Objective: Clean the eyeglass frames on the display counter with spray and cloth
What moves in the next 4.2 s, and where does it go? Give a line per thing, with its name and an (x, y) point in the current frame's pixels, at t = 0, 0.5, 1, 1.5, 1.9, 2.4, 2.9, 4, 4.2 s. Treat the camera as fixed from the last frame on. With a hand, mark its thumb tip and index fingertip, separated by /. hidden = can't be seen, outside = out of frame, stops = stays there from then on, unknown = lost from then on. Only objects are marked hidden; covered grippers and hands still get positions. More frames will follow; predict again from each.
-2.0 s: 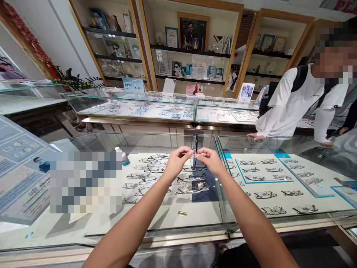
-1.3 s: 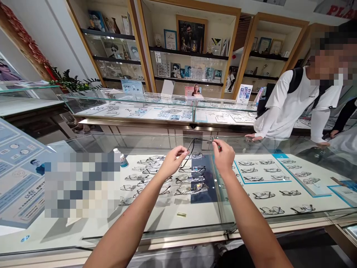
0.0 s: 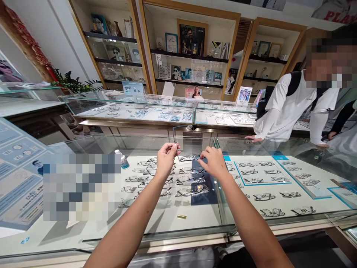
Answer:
black-framed eyeglasses: (189, 149) (196, 148) (194, 147) (199, 154) (201, 151) (196, 151) (189, 155) (202, 150) (203, 151)
small white spray bottle: (122, 159) (122, 159) (122, 159) (120, 162) (138, 149) (179, 153) (180, 156) (170, 146) (146, 142)
left hand: (178, 144)/(177, 147) (194, 154)/(193, 155) (182, 152)/(183, 150) (128, 162)/(111, 158) (145, 149)/(142, 147) (173, 141)/(182, 155) (183, 147)/(184, 157) (174, 144)/(176, 149) (151, 145)/(151, 142)
right hand: (199, 159)/(202, 158) (191, 158)/(190, 154) (194, 156)/(195, 154) (199, 154)/(197, 155) (202, 151)/(199, 153) (197, 153)/(193, 157) (191, 158)/(188, 164) (204, 148)/(201, 151) (204, 149)/(201, 151)

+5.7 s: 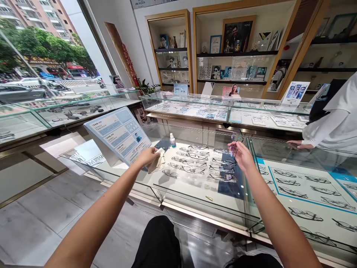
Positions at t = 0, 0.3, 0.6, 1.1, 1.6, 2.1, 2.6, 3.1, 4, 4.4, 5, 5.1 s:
cream cleaning cloth: (156, 159) (175, 145) (209, 142) (229, 146) (232, 145) (230, 148) (230, 147) (232, 147) (226, 148) (229, 149) (228, 153) (228, 153)
left hand: (161, 154)/(158, 155) (178, 140)/(173, 140) (208, 136)/(202, 136) (229, 142)/(224, 143) (231, 146)/(226, 145) (231, 148)/(226, 149) (231, 146)/(229, 150) (232, 148)/(234, 151) (231, 148)/(232, 148) (232, 150)/(234, 147) (228, 145)/(229, 150) (227, 144)/(230, 147)
right hand: (236, 143)/(233, 144) (236, 143)/(233, 144) (236, 142)/(232, 144) (238, 140)/(234, 141) (237, 139)/(234, 140) (235, 140)/(231, 142) (234, 140)/(230, 142) (236, 140)/(232, 142) (230, 143)/(226, 146) (233, 141)/(229, 143) (229, 143)/(226, 147) (229, 143)/(226, 145)

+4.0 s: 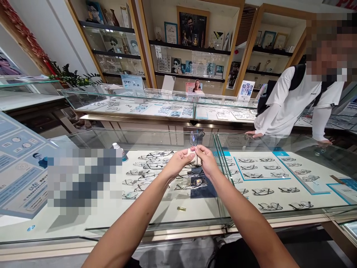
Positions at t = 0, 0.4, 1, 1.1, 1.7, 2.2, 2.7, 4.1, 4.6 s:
black-framed eyeglasses: (196, 147) (199, 145) (196, 147) (196, 147) (196, 146) (197, 145) (196, 148) (190, 157) (190, 154)
cream cleaning cloth: (191, 156) (195, 156) (194, 161) (194, 161) (194, 160) (194, 157) (183, 147) (187, 148) (187, 148)
left hand: (197, 154)/(199, 152) (199, 156)/(201, 151) (193, 150)/(197, 155) (193, 149)/(197, 151) (194, 150)/(197, 152) (197, 155)/(200, 153) (179, 141)/(182, 142) (185, 145)/(188, 147) (189, 147)/(190, 146)
right hand: (195, 147)/(192, 151) (198, 145)/(195, 148) (194, 148)/(192, 152) (194, 148)/(192, 151) (194, 148)/(191, 151) (195, 148)/(193, 150) (196, 147)/(194, 151) (187, 155)/(188, 161) (187, 155)/(186, 159)

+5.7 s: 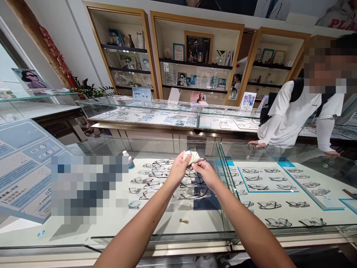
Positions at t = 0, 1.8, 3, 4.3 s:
black-framed eyeglasses: (195, 163) (210, 152) (192, 157) (203, 152)
cream cleaning cloth: (192, 157) hidden (113, 200) (113, 200)
right hand: (191, 165)/(190, 169) (213, 151)/(209, 155) (200, 161)/(199, 164) (205, 155)/(203, 155)

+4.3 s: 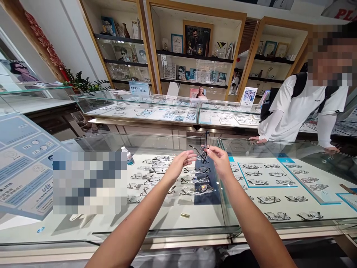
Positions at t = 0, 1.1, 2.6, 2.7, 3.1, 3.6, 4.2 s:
black-framed eyeglasses: (204, 148) (197, 154) hidden hidden hidden hidden hidden
left hand: (189, 150)/(194, 152) (195, 156)/(195, 159) (197, 160)/(197, 162) (197, 160)/(197, 162) (197, 155)/(197, 154) stops
right hand: (206, 150)/(204, 151) (199, 155)/(198, 156) unknown

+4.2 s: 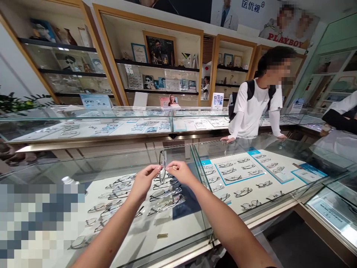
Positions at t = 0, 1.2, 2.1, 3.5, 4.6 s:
thin dark-framed eyeglasses: (163, 167) (161, 167) (158, 162) (167, 161) (173, 161)
small white spray bottle: (71, 185) (71, 185) (71, 185) (71, 185) (96, 168)
left hand: (163, 167)/(162, 168) (157, 170)/(158, 173) (147, 166)/(149, 168) (123, 164)/(124, 161) (110, 167)/(105, 164)
right hand: (165, 169)/(166, 172) (176, 160)/(176, 153) (172, 166)/(169, 168) (167, 167)/(164, 167) (173, 162)/(171, 164)

